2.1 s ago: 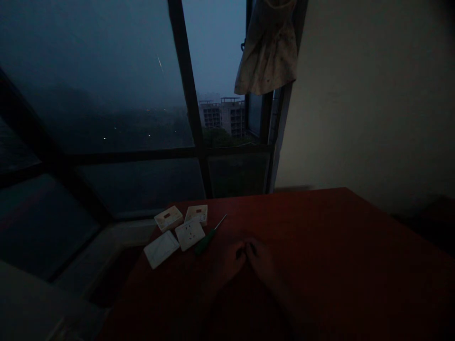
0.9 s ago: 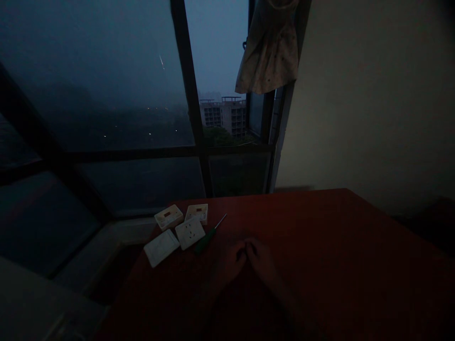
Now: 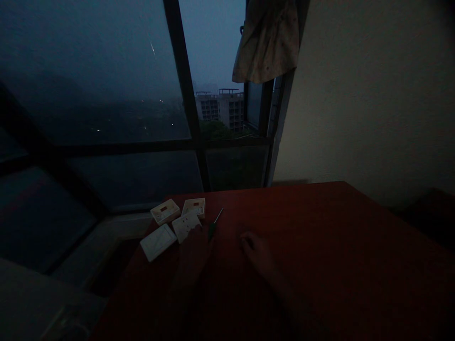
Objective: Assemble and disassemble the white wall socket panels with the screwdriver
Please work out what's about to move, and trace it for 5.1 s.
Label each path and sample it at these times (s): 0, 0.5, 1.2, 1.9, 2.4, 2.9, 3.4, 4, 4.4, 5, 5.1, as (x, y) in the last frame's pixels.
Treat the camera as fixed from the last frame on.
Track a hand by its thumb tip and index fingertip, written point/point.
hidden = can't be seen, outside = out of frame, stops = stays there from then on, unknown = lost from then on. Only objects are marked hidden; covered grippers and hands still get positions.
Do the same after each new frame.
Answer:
green-handled screwdriver: (213, 228) (231, 227) (252, 228) (250, 229) (258, 225) (257, 226) (257, 225) (283, 227) (287, 242) (288, 296) (290, 301)
five-hole wall socket panel: (187, 225) (187, 225) (187, 224) (190, 227) (234, 244) (237, 249) (227, 246) (227, 246) (227, 246) (237, 249) (237, 250)
white socket mounting box: (194, 207) (194, 207) (194, 207) (194, 207) (194, 207) (194, 207) (194, 209) (258, 222) (263, 239) stops
white square cover frame: (187, 225) (187, 225) (187, 224) (190, 227) (234, 244) (237, 249) (227, 246) (227, 246) (227, 246) (236, 249) (237, 250)
left hand: (213, 237)/(210, 230) (232, 233)/(232, 229) (211, 231)/(210, 213) (193, 237)/(194, 215) (233, 262)/(237, 233) (240, 264)/(236, 234) (198, 220)/(197, 215) (257, 238)/(260, 239) (270, 258)/(271, 260) (241, 275)/(241, 239) (241, 275)/(240, 239)
right hand: (244, 240)/(238, 240) (243, 235)/(236, 241) (251, 228)/(246, 233) (249, 229)/(245, 235) (256, 226)/(253, 230) (255, 226)/(252, 231) (255, 227)/(253, 232) (278, 230)/(276, 235) (284, 247)/(282, 250) (294, 311)/(286, 296) (297, 318)/(287, 297)

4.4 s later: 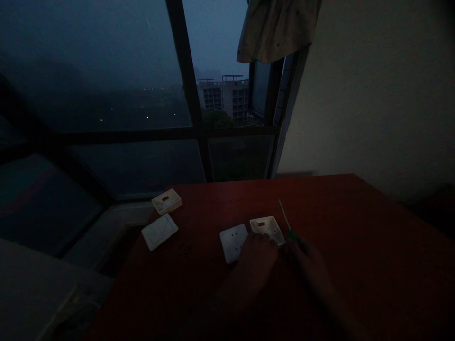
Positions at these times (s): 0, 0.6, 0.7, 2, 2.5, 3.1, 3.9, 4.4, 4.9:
green-handled screwdriver: (291, 234) (290, 287) (292, 292) (284, 296) (277, 295) (279, 291) (291, 275) (285, 226) (269, 240)
five-hole wall socket panel: (234, 242) (241, 242) (241, 243) (242, 245) (242, 245) (241, 246) (243, 253) (243, 253) (246, 246)
white socket mounting box: (267, 230) (268, 233) (268, 233) (268, 233) (268, 233) (268, 233) (268, 233) (267, 233) (261, 252)
white square cover frame: (234, 242) (241, 242) (241, 243) (242, 245) (242, 243) (242, 239) (229, 222) (225, 220) (225, 220)
left hand: (273, 249)/(273, 251) (243, 265)/(244, 230) (243, 264)/(243, 230) (243, 262)/(243, 230) (243, 260)/(242, 228) (244, 256)/(241, 223) (226, 228)/(234, 211) (244, 276)/(245, 233) (254, 269)/(248, 227)
right hand: (288, 239)/(285, 242) (296, 301)/(288, 286) (299, 308)/(289, 288) (292, 315)/(284, 295) (281, 309)/(273, 297) (284, 303)/(275, 290) (298, 281)/(287, 274) (284, 231)/(281, 227) (269, 248)/(265, 243)

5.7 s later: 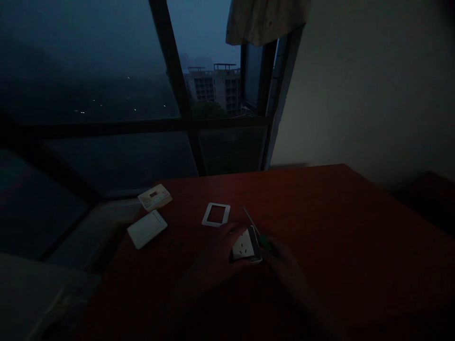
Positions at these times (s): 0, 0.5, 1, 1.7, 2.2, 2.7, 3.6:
green-handled screwdriver: (261, 239) (261, 240) (264, 239) (269, 239) stops
left hand: (250, 265)/(249, 228) (249, 265)/(251, 231) (245, 267)/(244, 227) (176, 243)/(178, 239) (192, 241)/(197, 238) (248, 239)/(251, 237) (252, 238)/(253, 243)
right hand: (260, 247)/(256, 242) (260, 247)/(257, 243) (262, 246)/(258, 242) (267, 247)/(264, 243) (267, 247)/(264, 244) (269, 246)/(265, 244) (267, 247)/(262, 242)

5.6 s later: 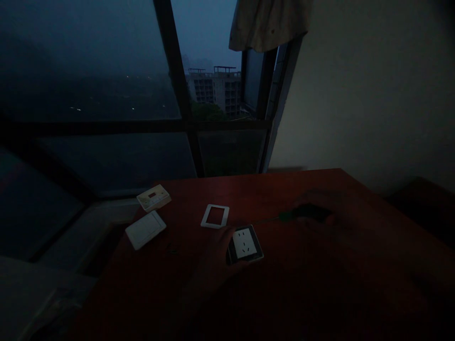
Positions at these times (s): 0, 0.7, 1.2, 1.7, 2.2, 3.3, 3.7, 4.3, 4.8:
green-handled screwdriver: hidden (277, 225) (277, 227) (269, 221) (258, 222) (265, 217) stops

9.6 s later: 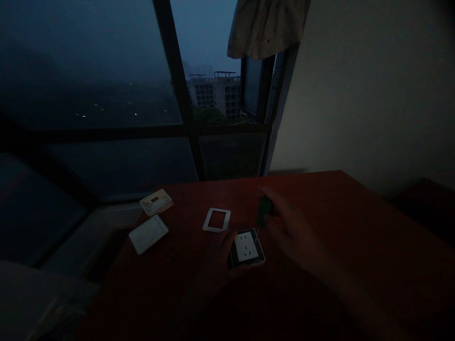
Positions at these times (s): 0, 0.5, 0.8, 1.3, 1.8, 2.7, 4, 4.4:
left hand: (246, 267)/(238, 231) (246, 267)/(238, 231) (246, 267)/(238, 231) (246, 267)/(238, 231) (239, 261)/(232, 229) (168, 246)/(172, 247) (231, 245)/(237, 246) (232, 247)/(239, 249)
right hand: (267, 215)/(261, 189) (265, 219)/(257, 190) (257, 221)/(249, 198) (256, 216)/(257, 196) (287, 217)/(291, 217) (275, 232)/(268, 227) (271, 234)/(266, 227) (272, 234)/(266, 227)

